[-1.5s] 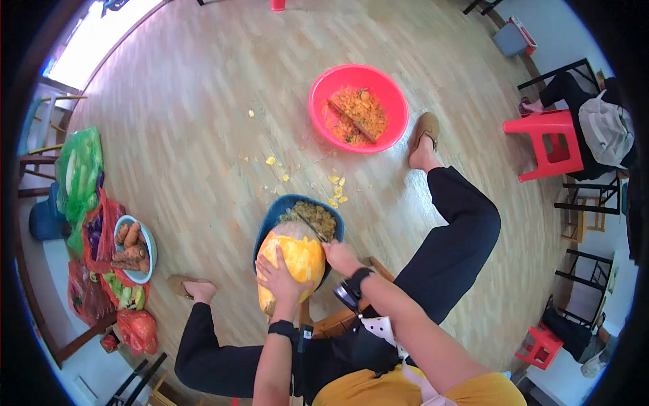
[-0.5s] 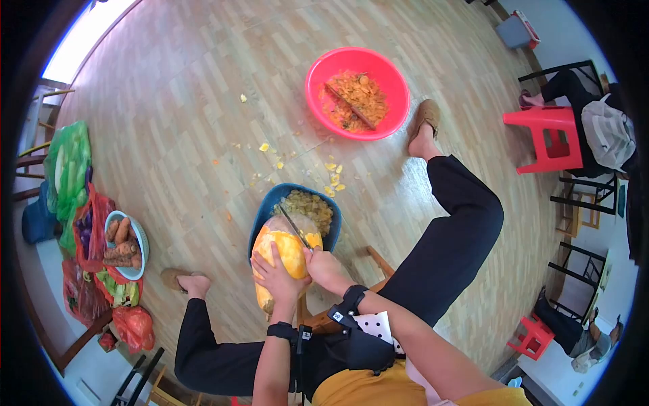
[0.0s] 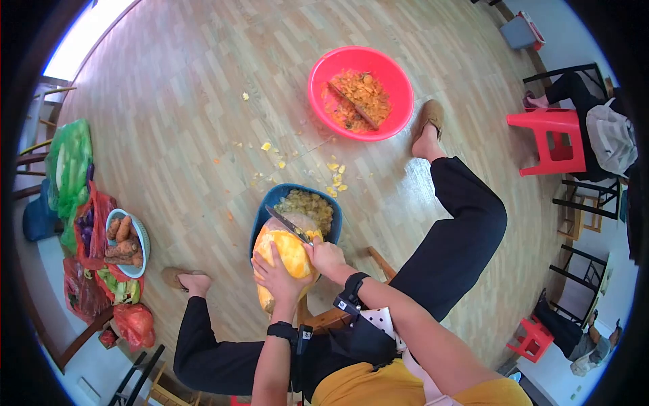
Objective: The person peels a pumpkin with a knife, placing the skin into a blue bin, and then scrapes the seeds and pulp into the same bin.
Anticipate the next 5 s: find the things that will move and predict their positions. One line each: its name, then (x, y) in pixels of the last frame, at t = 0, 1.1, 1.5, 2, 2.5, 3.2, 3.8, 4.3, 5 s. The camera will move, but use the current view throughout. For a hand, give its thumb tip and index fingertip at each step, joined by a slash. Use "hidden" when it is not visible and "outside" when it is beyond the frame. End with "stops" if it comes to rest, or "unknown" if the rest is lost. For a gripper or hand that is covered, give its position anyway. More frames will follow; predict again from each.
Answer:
steel kitchen knife: (292, 227) (293, 221) (301, 232) (296, 215) (319, 232) (312, 239) (323, 235) (304, 236) (286, 216)
right hand: (306, 246)/(317, 246) (300, 239)/(313, 242) (313, 248)/(325, 250) (306, 228)/(309, 238) (323, 244)/(335, 243) (326, 259)/(338, 256) (325, 245)/(335, 249) (318, 253)/(328, 255) (304, 234)/(314, 235)

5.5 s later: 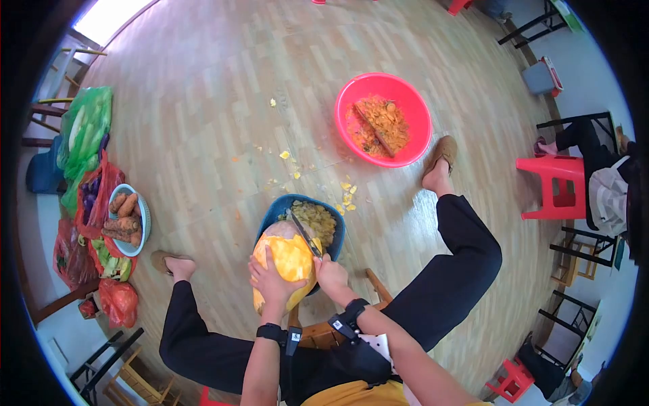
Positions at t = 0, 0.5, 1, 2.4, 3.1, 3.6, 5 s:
partly peeled pumpkin: (283, 263) (285, 266) (286, 265) (278, 274) (275, 277) (278, 279) (274, 271)
steel kitchen knife: (307, 238) (313, 243) (323, 247) (323, 243) (289, 250) (315, 243) (294, 249)
left hand: (304, 284)/(266, 248) (305, 285)/(266, 251) (303, 285)/(265, 250) (307, 290)/(268, 257) (305, 288)/(267, 259) (245, 283)/(254, 274) (298, 277)/(253, 266)
right hand: (316, 259)/(325, 265) (325, 261)/(331, 269) (329, 253)/(334, 261) (332, 258)/(340, 261) (310, 267)/(322, 268) (319, 257)/(329, 256) (315, 267)/(325, 262)

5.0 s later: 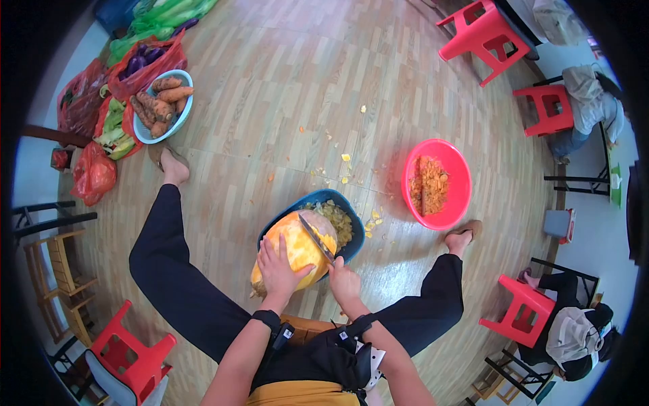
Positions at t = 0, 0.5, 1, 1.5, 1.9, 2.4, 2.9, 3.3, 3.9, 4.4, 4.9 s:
partly peeled pumpkin: (295, 251) (294, 256) (295, 254) (294, 252) (296, 251) (296, 251) (297, 249) (298, 252) (302, 257) stops
steel kitchen knife: (318, 242) (333, 251) (317, 241) (340, 245) (328, 240) (324, 247) (322, 244) (324, 227) (351, 248) (344, 255) (345, 250)
left hand: (312, 268)/(279, 235) (311, 271)/(277, 240) (310, 269)/(277, 239) (309, 274)/(277, 242) (309, 269)/(277, 238) (308, 270)/(276, 238) (308, 268)/(278, 237) (308, 264)/(280, 234) (303, 269)/(277, 241) (332, 283)/(329, 272) (340, 279)/(336, 272)
right hand: (328, 267)/(339, 268) (329, 263)/(337, 266) (330, 265)/(341, 263) (343, 265)/(351, 268) (335, 265)/(346, 267) (333, 271)/(344, 273) (333, 269)/(345, 270) (330, 246)/(340, 249) (348, 266)/(343, 275) (336, 274)/(335, 280) (336, 273)/(333, 278)

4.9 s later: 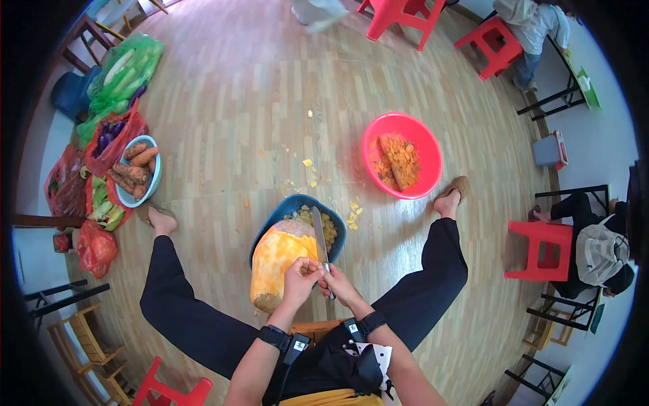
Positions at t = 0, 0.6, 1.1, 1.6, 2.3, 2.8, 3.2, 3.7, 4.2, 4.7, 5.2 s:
steel kitchen knife: (321, 244) (319, 247) (323, 244) (310, 246) (319, 252) (314, 244) (314, 244) (302, 248) (303, 249) (307, 232) (307, 243)
left hand: (322, 271)/(316, 266) (322, 273)/(316, 270) (316, 271)/(311, 271) (299, 267)/(271, 244) (293, 259)/(272, 241) stops
right hand: (319, 268)/(320, 273) (320, 269)/(316, 273) (320, 268)/(317, 272) (328, 270)/(334, 265) (328, 268)/(330, 262) (326, 265)/(334, 265) (326, 269)/(333, 264) (314, 265)/(328, 267) (319, 264)/(330, 268) (321, 248)/(331, 257) (319, 261)/(329, 267)

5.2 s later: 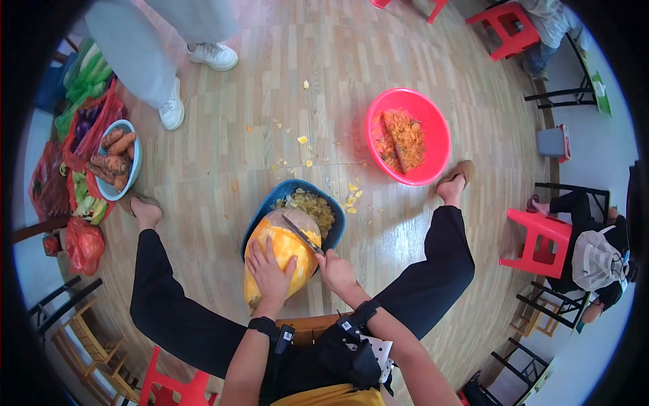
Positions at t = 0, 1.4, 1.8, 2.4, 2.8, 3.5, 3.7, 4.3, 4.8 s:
steel kitchen knife: (304, 236) (306, 230) (304, 234) (302, 232) (310, 236) (303, 233) (302, 224) (302, 236) (298, 222)
right hand: (317, 257)/(329, 262) (317, 251)/(324, 258) (315, 257)/(325, 258) (315, 261)/(320, 255) (323, 264)/(326, 254) (316, 260)/(325, 259) (315, 252)/(323, 252) (314, 263)/(323, 264) (314, 247)/(320, 248)

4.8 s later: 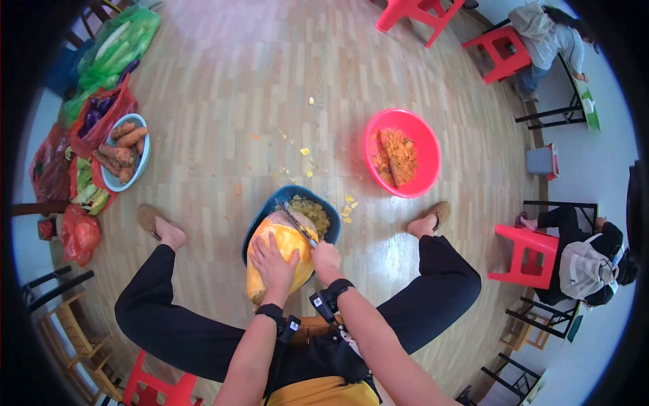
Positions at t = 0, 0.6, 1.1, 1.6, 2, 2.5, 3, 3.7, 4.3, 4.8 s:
steel kitchen knife: (298, 225) (310, 230) (302, 231) (299, 225) (306, 232) (321, 245) (330, 239) (324, 241) (322, 235) (323, 242)
left hand: (294, 252)/(269, 234) (296, 259)/(270, 240) (295, 258)/(269, 238) (296, 255)/(269, 236) (298, 257)/(272, 238) (291, 257)/(266, 240) (299, 274)/(294, 264) (310, 279)/(311, 272) (311, 277)/(306, 273) (311, 276)/(306, 273)
right hand: (311, 250)/(318, 251) (311, 259)/(317, 267) (312, 258)/(319, 260) (313, 250)/(317, 253) (317, 262)/(322, 263) (318, 271)/(320, 281) (323, 265)/(331, 277) (315, 273)/(321, 283) stops

